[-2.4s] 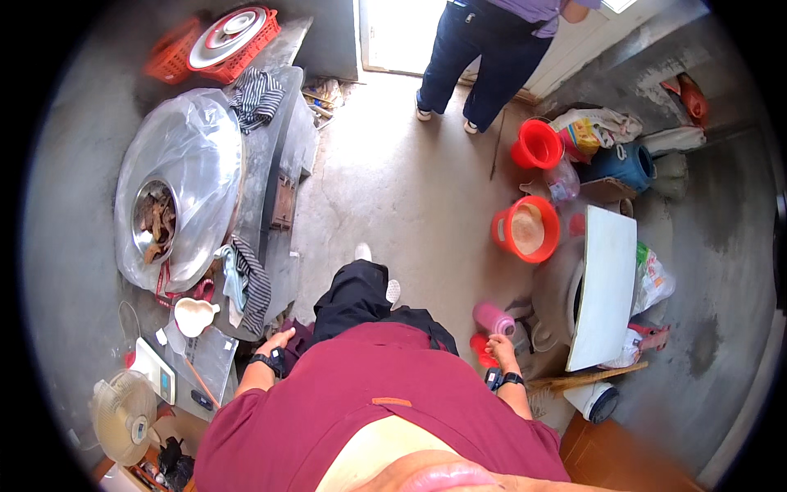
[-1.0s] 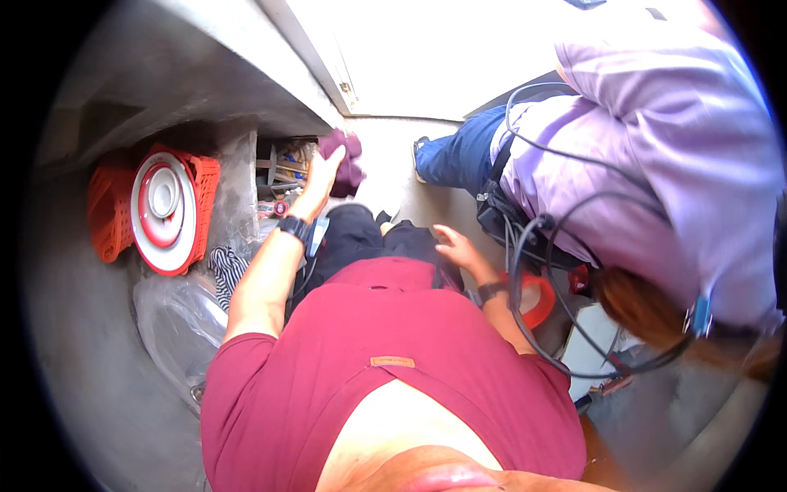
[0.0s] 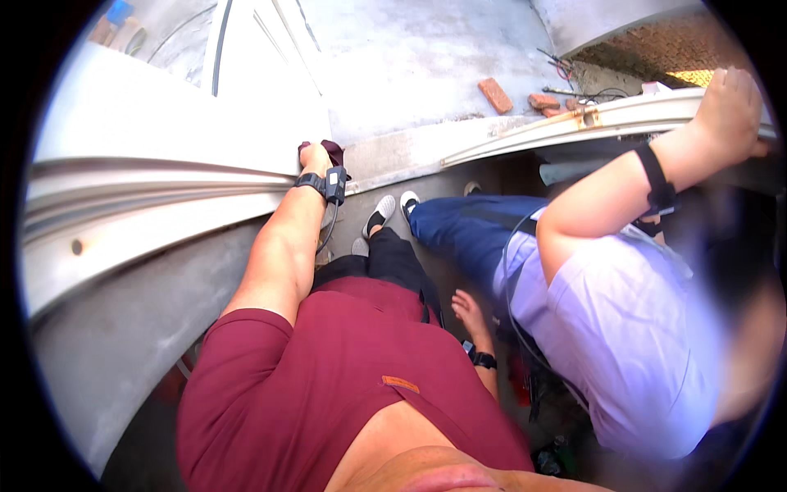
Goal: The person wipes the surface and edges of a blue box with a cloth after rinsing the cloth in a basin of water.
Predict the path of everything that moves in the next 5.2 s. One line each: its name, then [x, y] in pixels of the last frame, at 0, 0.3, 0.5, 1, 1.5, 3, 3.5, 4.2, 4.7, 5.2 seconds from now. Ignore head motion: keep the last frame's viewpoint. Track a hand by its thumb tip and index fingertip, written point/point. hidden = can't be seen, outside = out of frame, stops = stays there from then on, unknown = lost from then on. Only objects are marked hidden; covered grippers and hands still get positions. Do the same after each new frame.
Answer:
dark maroon cloth: [327, 151] [322, 140] [313, 139] [316, 140] [288, 113] [295, 81] [357, 37] outside outside outside
left hand: [317, 144]/[320, 146] [318, 139]/[311, 142] [319, 129]/[314, 136] [308, 130]/[301, 134] [288, 96]/[282, 100] [299, 44]/[303, 46] [359, 11]/[358, 16] outside outside outside
right hand: [454, 307]/[458, 291] [652, 141]/[656, 104] unknown

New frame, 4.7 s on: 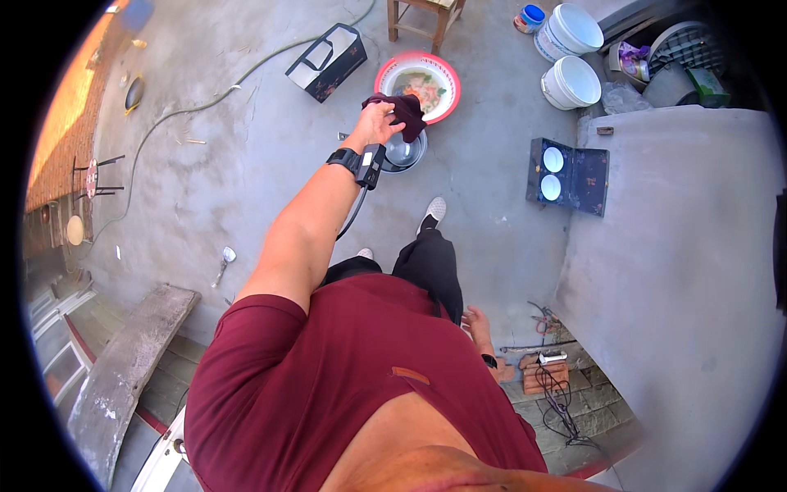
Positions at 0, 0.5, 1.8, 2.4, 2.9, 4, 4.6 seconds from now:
dark maroon cloth: [401, 113] [404, 76] [404, 76] [404, 76] [401, 84] [409, 99] [425, 94]
left hand: [392, 107]/[393, 104] [339, 162]/[338, 169] [505, 106]/[504, 109] [458, 75]/[461, 76] [421, 106]/[427, 107] [408, 121]/[408, 128] [401, 107]/[408, 102]
right hand: [467, 317]/[466, 310] [543, 280]/[542, 275] [565, 54]/[562, 65] [483, 67]/[474, 68] [426, 88]/[416, 84] [416, 93]/[411, 94] [413, 103]/[414, 105]

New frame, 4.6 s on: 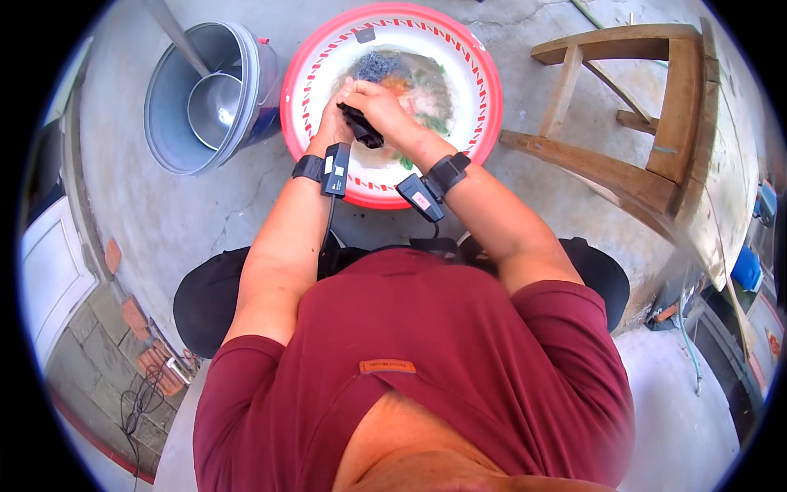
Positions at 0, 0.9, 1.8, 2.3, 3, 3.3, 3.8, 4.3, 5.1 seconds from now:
dark maroon cloth: [360, 124] [363, 92] [390, 91] [393, 98] [389, 109] [341, 106] [363, 78] [389, 88] [392, 94]
left hand: [348, 78]/[368, 89] [384, 93]/[386, 99] [379, 114]/[368, 111] [351, 96]/[349, 95] [377, 75]/[394, 80] [348, 76]/[367, 83] [361, 63]/[381, 56] [379, 72]/[387, 73] [354, 106]/[348, 105]
right hand: [345, 100]/[344, 103] [387, 122]/[394, 122] [411, 115]/[418, 97] [439, 96]/[449, 82] [374, 76]/[383, 81] [346, 87]/[343, 80] [356, 74]/[347, 65] [388, 30]/[380, 46] [425, 97]/[430, 75]

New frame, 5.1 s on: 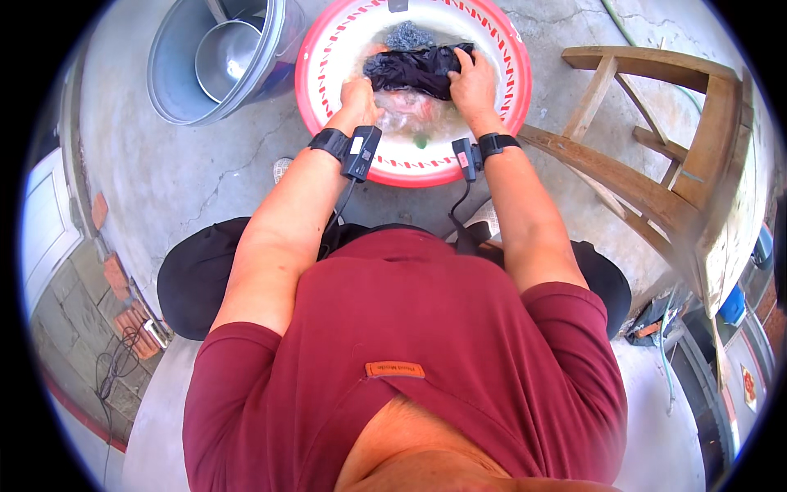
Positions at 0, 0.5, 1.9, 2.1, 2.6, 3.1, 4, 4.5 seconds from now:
dark maroon cloth: [414, 70] [384, 48] [403, 57] [410, 75] [384, 73] [387, 72] [392, 69] hidden
left hand: [372, 76]/[364, 76] [362, 44]/[387, 49] [396, 29]/[414, 37] [405, 43]/[407, 47] [377, 47]/[385, 49] [398, 59]/[405, 59] [388, 39]/[392, 42] [404, 49]/[413, 44]
right hand: [446, 79]/[454, 58] [356, 72]/[369, 76] [411, 42]/[415, 44] [416, 40]/[407, 56] [384, 89]/[378, 48] [379, 93]/[380, 87] [389, 78]/[385, 36] [378, 79]/[385, 67]

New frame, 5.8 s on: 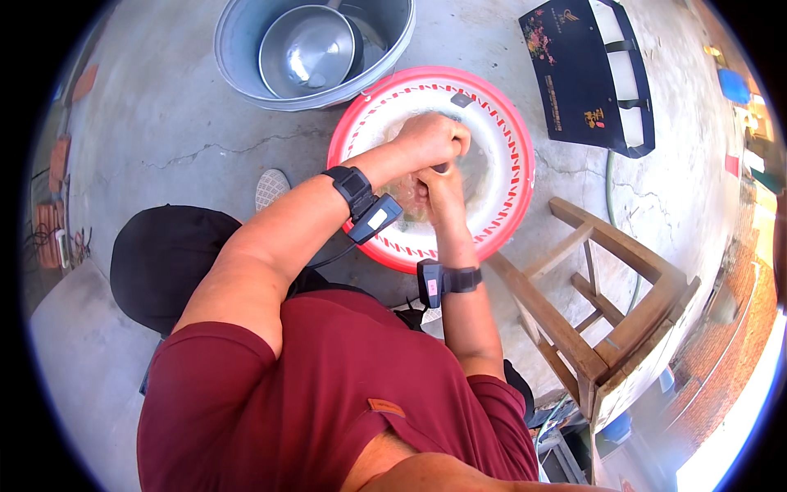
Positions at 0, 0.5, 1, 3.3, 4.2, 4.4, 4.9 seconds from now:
dark maroon cloth: [440, 166] [443, 157] [410, 183] [572, 184] [602, 133] [586, 109] [618, 126]
dark blue gift box with handles: [587, 77] [587, 77] [587, 77] [599, 83] [567, 60] [576, 68] [597, 75]
left hand: [451, 150]/[457, 153] [444, 133]/[446, 131] [445, 151]/[457, 153] [580, 101]/[600, 90] [586, 110]/[589, 117] [577, 99]/[588, 108] [576, 91]/[599, 80]
right hand: [419, 167]/[427, 154] [426, 154]/[445, 135] [405, 170]/[413, 167] [567, 170]/[567, 164] [620, 119]/[651, 126] [616, 101]/[632, 99] [647, 130]/[666, 138]

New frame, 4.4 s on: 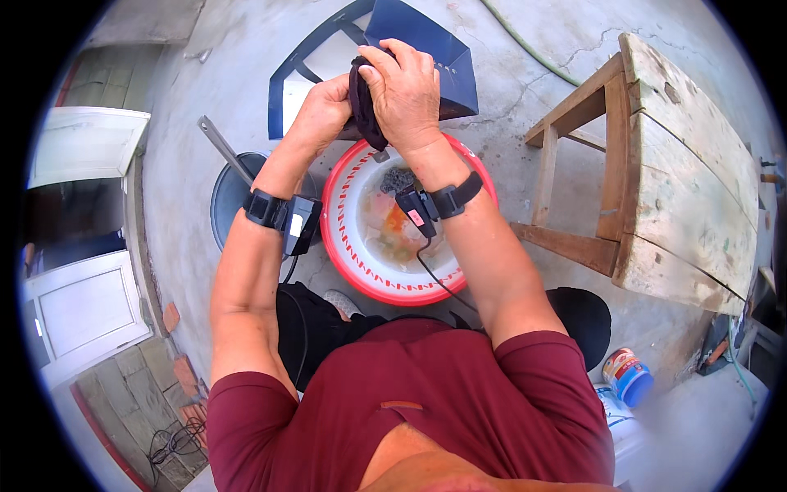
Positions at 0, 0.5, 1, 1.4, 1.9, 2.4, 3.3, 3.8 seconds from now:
dark maroon cloth: [365, 105] [338, 112] [337, 127] [341, 150] [455, 88] [397, 102] [298, 168] [422, 104]
dark blue gift box with handles: [373, 71] [373, 63] [371, 75] [370, 109] [364, 122] [362, 141] [369, 137] [354, 142]
left hand: [364, 104]/[377, 94] [332, 120]/[338, 89] [334, 156]/[339, 132] [312, 143]/[347, 130] [297, 140]/[341, 132] [278, 151]/[344, 135] [337, 197]/[350, 175] [338, 208]/[353, 186]
right hand: [369, 73]/[375, 54] [355, 78]/[376, 52] [348, 94]/[353, 76] [343, 127]/[354, 112] [455, 73]/[469, 61] [397, 97]/[398, 67] [341, 160]/[323, 145] [439, 105]/[431, 96]

